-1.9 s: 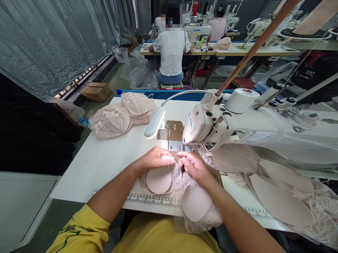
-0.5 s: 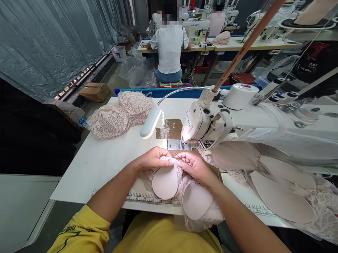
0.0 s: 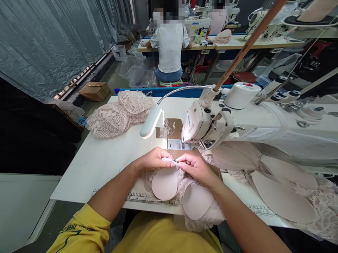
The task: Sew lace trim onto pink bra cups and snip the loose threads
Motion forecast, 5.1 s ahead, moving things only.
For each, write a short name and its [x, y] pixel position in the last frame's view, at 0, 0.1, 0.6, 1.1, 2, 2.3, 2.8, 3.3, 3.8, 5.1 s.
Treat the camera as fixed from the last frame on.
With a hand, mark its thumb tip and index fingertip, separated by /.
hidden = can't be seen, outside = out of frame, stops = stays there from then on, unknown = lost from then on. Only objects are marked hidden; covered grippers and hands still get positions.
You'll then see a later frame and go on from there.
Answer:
joined pair of pink lace bra cups: [181, 191] [181, 192] [182, 189] [150, 164] [120, 111] stops
black thread snips: [180, 162] [180, 163] [222, 186] [163, 157] [203, 166] [264, 174] [288, 203] [283, 203] [188, 187] [223, 178]
pink bra cup with lace: hidden hidden hidden hidden hidden [231, 153] [236, 149] outside [145, 175] [145, 187]
pink bra cup with lace: hidden hidden hidden hidden hidden hidden hidden outside [147, 207] [165, 243]
left hand: [176, 166]/[173, 168] [176, 166]/[174, 167] [158, 141]/[166, 150] [124, 158]/[126, 159] [119, 124]/[116, 109] [174, 173]/[177, 167] [242, 169]/[247, 161] outside/[190, 245] [158, 200]/[158, 190] [174, 240]/[183, 232]
right hand: [176, 163]/[174, 164] [177, 162]/[175, 163] [210, 188]/[218, 194] [156, 162]/[150, 161] [202, 168]/[195, 163] [267, 176]/[268, 168] [299, 205]/[292, 198] [285, 205]/[278, 197] [191, 200]/[181, 188] [197, 215]/[189, 191]

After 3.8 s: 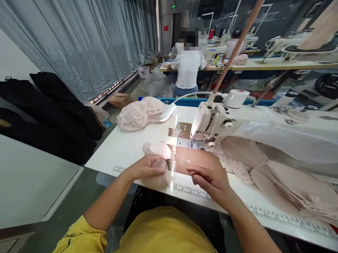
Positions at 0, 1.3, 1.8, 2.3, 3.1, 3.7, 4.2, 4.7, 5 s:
black thread snips: [192, 173] [230, 177] stops
pink bra cup with lace: [158, 150] [158, 155] [149, 151] [131, 144] stops
pink bra cup with lace: [157, 176] [169, 192] [211, 198] [190, 171] [183, 203] [178, 182] [179, 164] [174, 173] [172, 177]
left hand: [166, 170]/[167, 169] [176, 187]/[183, 189] [159, 162]/[163, 155] [160, 180]/[166, 159] [169, 201]/[184, 187] [177, 171]/[167, 181] [168, 166]/[182, 163] [166, 181]/[172, 162] [173, 175]/[174, 174]
right hand: [193, 176]/[186, 171] [197, 191]/[193, 175] [223, 194]/[208, 184] [179, 196]/[178, 196] [182, 193]/[182, 199] [187, 173]/[184, 179] unknown

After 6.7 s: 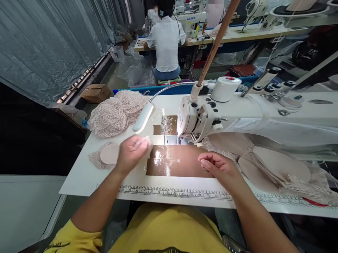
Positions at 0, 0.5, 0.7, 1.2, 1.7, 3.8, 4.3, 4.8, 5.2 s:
pink bra cup with lace: [142, 145] [166, 153] [170, 159] [165, 147] [164, 144] hidden hidden hidden hidden
pink bra cup with lace: hidden hidden hidden hidden hidden [137, 155] [110, 158] stops
pink bra cup with lace: hidden hidden hidden hidden hidden [239, 221] [158, 207] [177, 216] [178, 204]
left hand: [150, 142]/[146, 150] [182, 157]/[178, 160] [180, 154]/[182, 152] [177, 148]/[181, 145] [175, 146]/[179, 141] [141, 164]/[141, 153] unknown
right hand: [201, 160]/[199, 159] [188, 156]/[183, 159] [189, 155]/[181, 153] [191, 153]/[180, 148] [191, 155]/[179, 149] [264, 215]/[247, 194] [166, 215]/[167, 213] [172, 229]/[170, 214] [184, 201]/[186, 183]

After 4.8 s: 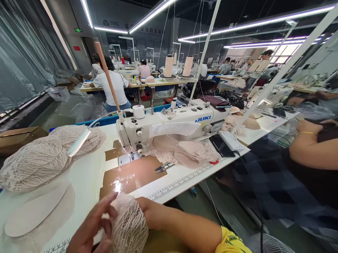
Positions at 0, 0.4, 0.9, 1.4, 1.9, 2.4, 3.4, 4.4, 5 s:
pink bra cup with lace: [128, 223] [130, 213] [126, 211] [123, 202] [118, 216] [119, 207] [93, 185] [119, 172] [118, 167]
right hand: [121, 236]/[123, 229] [134, 205]/[136, 189] [135, 195]/[135, 200] [133, 186]/[137, 189] [120, 211]/[117, 213] [121, 189]/[128, 194] [136, 166]/[137, 166] [140, 168]/[134, 166] [142, 166]/[134, 164]

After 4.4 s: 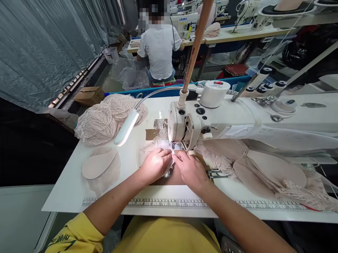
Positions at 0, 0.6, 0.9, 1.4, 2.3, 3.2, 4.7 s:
pink bra cup with lace: [157, 157] [157, 151] [156, 146] [156, 174] [164, 175] [153, 163] [153, 162]
left hand: [171, 158]/[173, 158] [169, 153]/[173, 149] [168, 151]/[172, 144] [156, 173]/[168, 174] [168, 164]/[174, 152] [166, 162]/[164, 166] [167, 170]/[173, 168]
right hand: [180, 161]/[172, 155] [183, 160]/[173, 152] [185, 161]/[173, 153] [178, 167]/[170, 166] [183, 160]/[175, 156] [186, 163]/[176, 161] [188, 174]/[176, 167]

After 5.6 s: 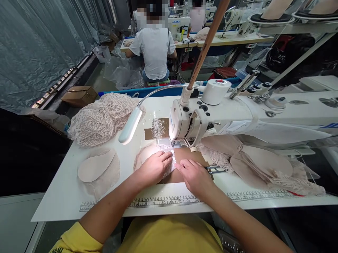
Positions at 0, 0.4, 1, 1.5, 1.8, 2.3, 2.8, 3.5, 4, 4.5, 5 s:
pink bra cup with lace: [155, 160] [154, 153] [152, 146] [152, 141] [152, 143] [161, 166] [161, 165] [159, 154] [157, 146] stops
left hand: [167, 164]/[174, 159] [165, 157]/[172, 151] [166, 154]/[173, 151] [164, 149]/[172, 144] [162, 148]/[166, 144] [168, 157]/[172, 151] [165, 158]/[173, 150] [168, 157]/[173, 153] [170, 153]/[174, 150] [170, 155]/[172, 148] [169, 158]/[174, 153]
right hand: [186, 171]/[176, 168] [183, 162]/[176, 161] [182, 158]/[173, 153] [181, 156]/[172, 149] [182, 155]/[173, 149] [184, 155]/[175, 152] [180, 156]/[174, 153] [180, 155]/[173, 149] [181, 155]/[173, 151] [181, 154]/[173, 148] [180, 156]/[172, 153]

